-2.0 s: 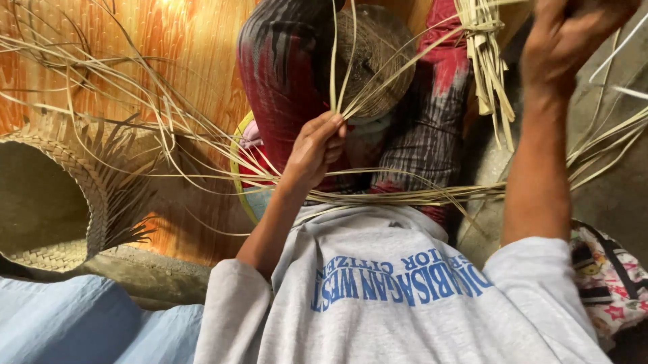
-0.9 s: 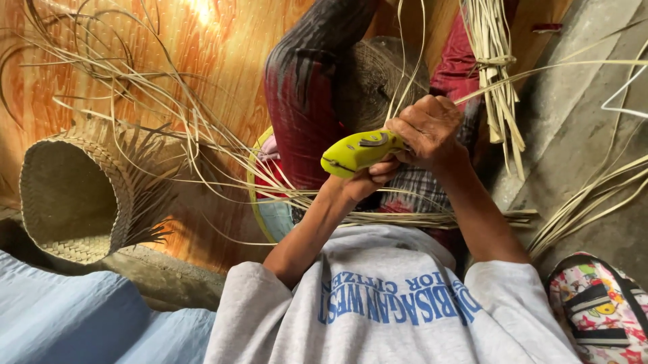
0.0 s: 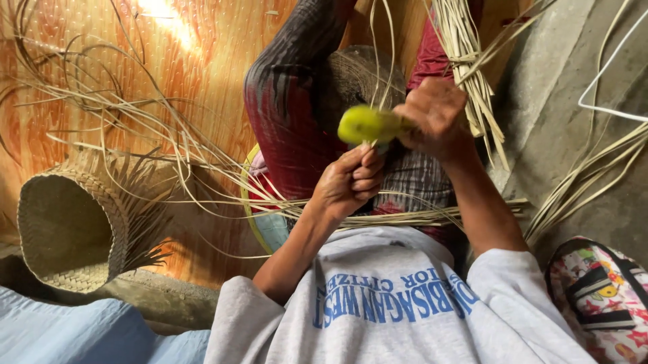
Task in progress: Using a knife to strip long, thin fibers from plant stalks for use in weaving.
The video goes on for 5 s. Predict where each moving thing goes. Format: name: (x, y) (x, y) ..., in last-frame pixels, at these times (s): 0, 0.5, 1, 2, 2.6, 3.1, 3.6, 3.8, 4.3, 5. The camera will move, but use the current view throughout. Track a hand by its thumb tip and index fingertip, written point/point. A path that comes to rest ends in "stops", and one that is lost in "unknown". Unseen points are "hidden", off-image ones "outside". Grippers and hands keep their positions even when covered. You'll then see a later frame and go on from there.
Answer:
knife with yellow-green handle: (380, 124) (482, 26) (434, 52) (337, 104) (410, 45) (465, 37) (520, 29) (495, 29) (379, 74) (320, 102)
long pale split plant strip: (466, 76) (394, 116) (383, 80) (434, 77) (387, 112) (401, 112) (405, 93) (415, 92) (381, 105) (422, 84)
forked plant stalk with thick end: (383, 61) (356, 90) (327, 75) (357, 61) (364, 80) (339, 97) (333, 68) (344, 55) (314, 102) (314, 102)
left hand: (363, 146)/(364, 160) (331, 170)/(326, 187) (325, 141)/(329, 146) (364, 133)/(363, 137) (369, 146)/(371, 160) (315, 187)/(317, 200) (310, 138)/(297, 99) (347, 140)/(331, 89) (399, 144)/(382, 104) (357, 144)/(356, 153)
right hand: (396, 114)/(409, 117) (464, 39)/(493, 45) (546, 6)/outside (355, 121)/(374, 116) (402, 57)/(427, 68) unknown

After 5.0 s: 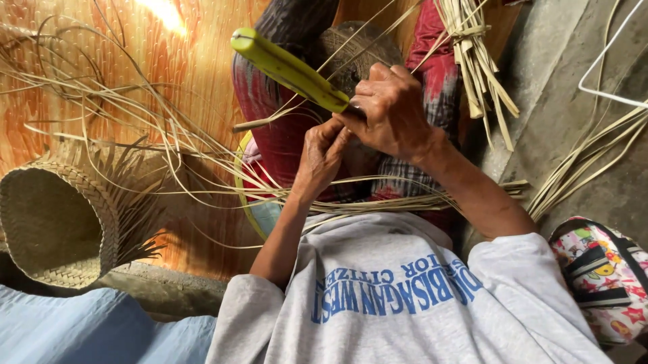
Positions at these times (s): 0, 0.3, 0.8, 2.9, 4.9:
knife with yellow-green handle: (312, 85) (358, 51) (549, 43) hidden hidden
long pale split plant strip: (420, 63) (367, 108) (411, 85) (419, 91) (397, 83)
left hand: (352, 130)/(352, 139) (351, 130)/(348, 146) (337, 139)/(331, 160) (347, 134)/(344, 152) (341, 126)/(346, 144)
right hand: (327, 107)/(365, 116) (365, 79)/(405, 81) outside unknown

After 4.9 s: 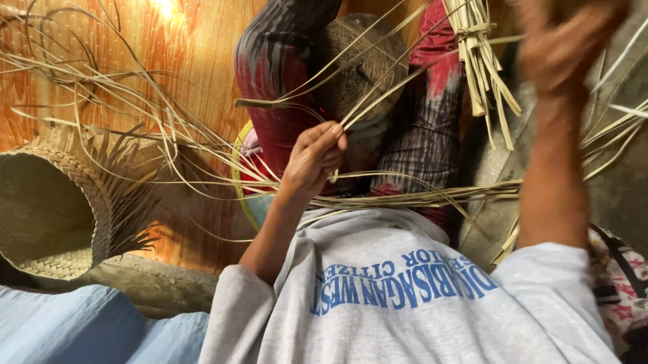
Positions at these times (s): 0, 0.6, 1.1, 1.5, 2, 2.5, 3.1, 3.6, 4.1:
knife with yellow-green handle: hidden (331, 147) (424, 12) (397, 37) (361, 71) (290, 133) (278, 141) (396, 1) (422, 12)
long pale split plant strip: (395, 86) (432, 73) (363, 114) (388, 114) (362, 128) (336, 151) (326, 152) (323, 116) (297, 80)
left hand: (339, 128)/(343, 146) (329, 135)/(332, 145) (334, 160)/(331, 176) (313, 191)/(312, 213) (356, 141)/(348, 150) (330, 146)/(319, 165) (314, 150)/(314, 172) (274, 202)/(269, 223) (161, 134)/(151, 116)

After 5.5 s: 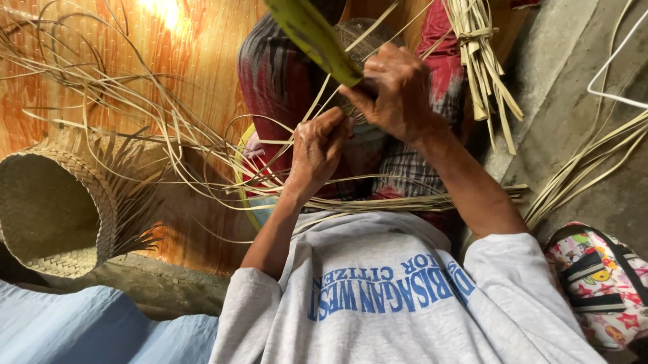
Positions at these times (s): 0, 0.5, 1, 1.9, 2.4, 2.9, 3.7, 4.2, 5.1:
knife with yellow-green handle: (334, 59) (398, 37) (483, 7) (395, 30) (421, 36) (450, 42) (407, 10) (486, 70) (403, 28)
long pale split plant strip: (354, 113) (382, 91) (376, 88) (364, 102) (374, 111) (384, 83) (357, 86) (331, 49) (380, 57)
left hand: (349, 126)/(336, 137) (325, 157)/(321, 174) (331, 119)/(331, 136) (348, 138)/(345, 154) (283, 170)/(283, 185) (345, 124)/(342, 139) (331, 143)/(336, 158) (179, 115)/(189, 125) (375, 87)/(381, 96)

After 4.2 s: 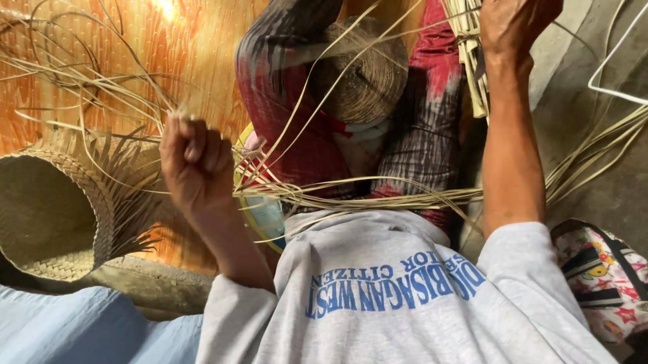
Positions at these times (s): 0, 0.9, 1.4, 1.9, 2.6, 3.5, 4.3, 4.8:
knife with yellow-green handle: (480, 71) (395, 32) (443, 37) (505, 45) (425, 56) (318, 71) (388, 47) (432, 32)
long pale split plant strip: (324, 56) (373, 62) (383, 109) (375, 82) (369, 106) (348, 109) (324, 138) (328, 88)
left hand: (173, 127)/(183, 136) (368, 94)/(374, 103) (324, 154)/(331, 165) (338, 139)/(332, 139) (342, 127)/(342, 141) (347, 146)/(341, 156) (254, 188)/(258, 193) (226, 132)/(223, 138)
right hand: outside (383, 46)/(418, 39) unknown

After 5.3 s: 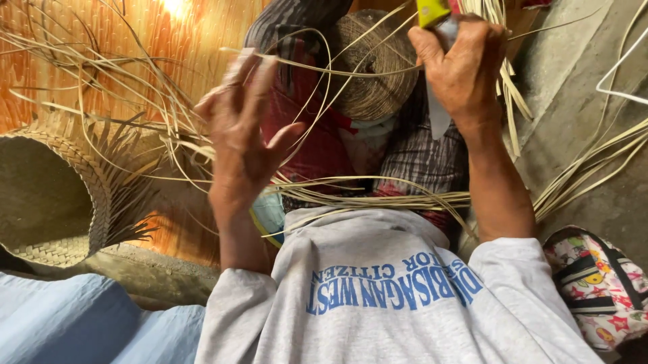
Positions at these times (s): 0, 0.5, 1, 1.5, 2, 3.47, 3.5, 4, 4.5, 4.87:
knife with yellow-green handle: (438, 30) (423, 38) (481, 17) (437, 71) (454, 69) (476, 40) (476, 40) (426, 61) (381, 57) (448, 25)
long pale split plant strip: (349, 73) (398, 88) (391, 73) (394, 94) (401, 102) (405, 101) (405, 102) (388, 104) (380, 108) (399, 103)
left hand: (305, 113)/(275, 62) (380, 104)/(381, 103) (354, 111)/(354, 115) (378, 117)/(378, 118) (387, 119)/(387, 126) (351, 160)/(357, 161) (350, 160)/(355, 159) (372, 119)/(371, 119) (364, 139)/(366, 131) (359, 156)/(361, 157)
right hand: (410, 31)/(442, 43) (397, 48)/(424, 62) (457, 13)/(481, 24) (409, 82)/(413, 70) (428, 77)/(436, 64) (475, 24)/(466, 24) (474, 22)/(467, 22) (401, 88)/(394, 88) (385, 77)/(399, 87) (430, 28)/(450, 47)

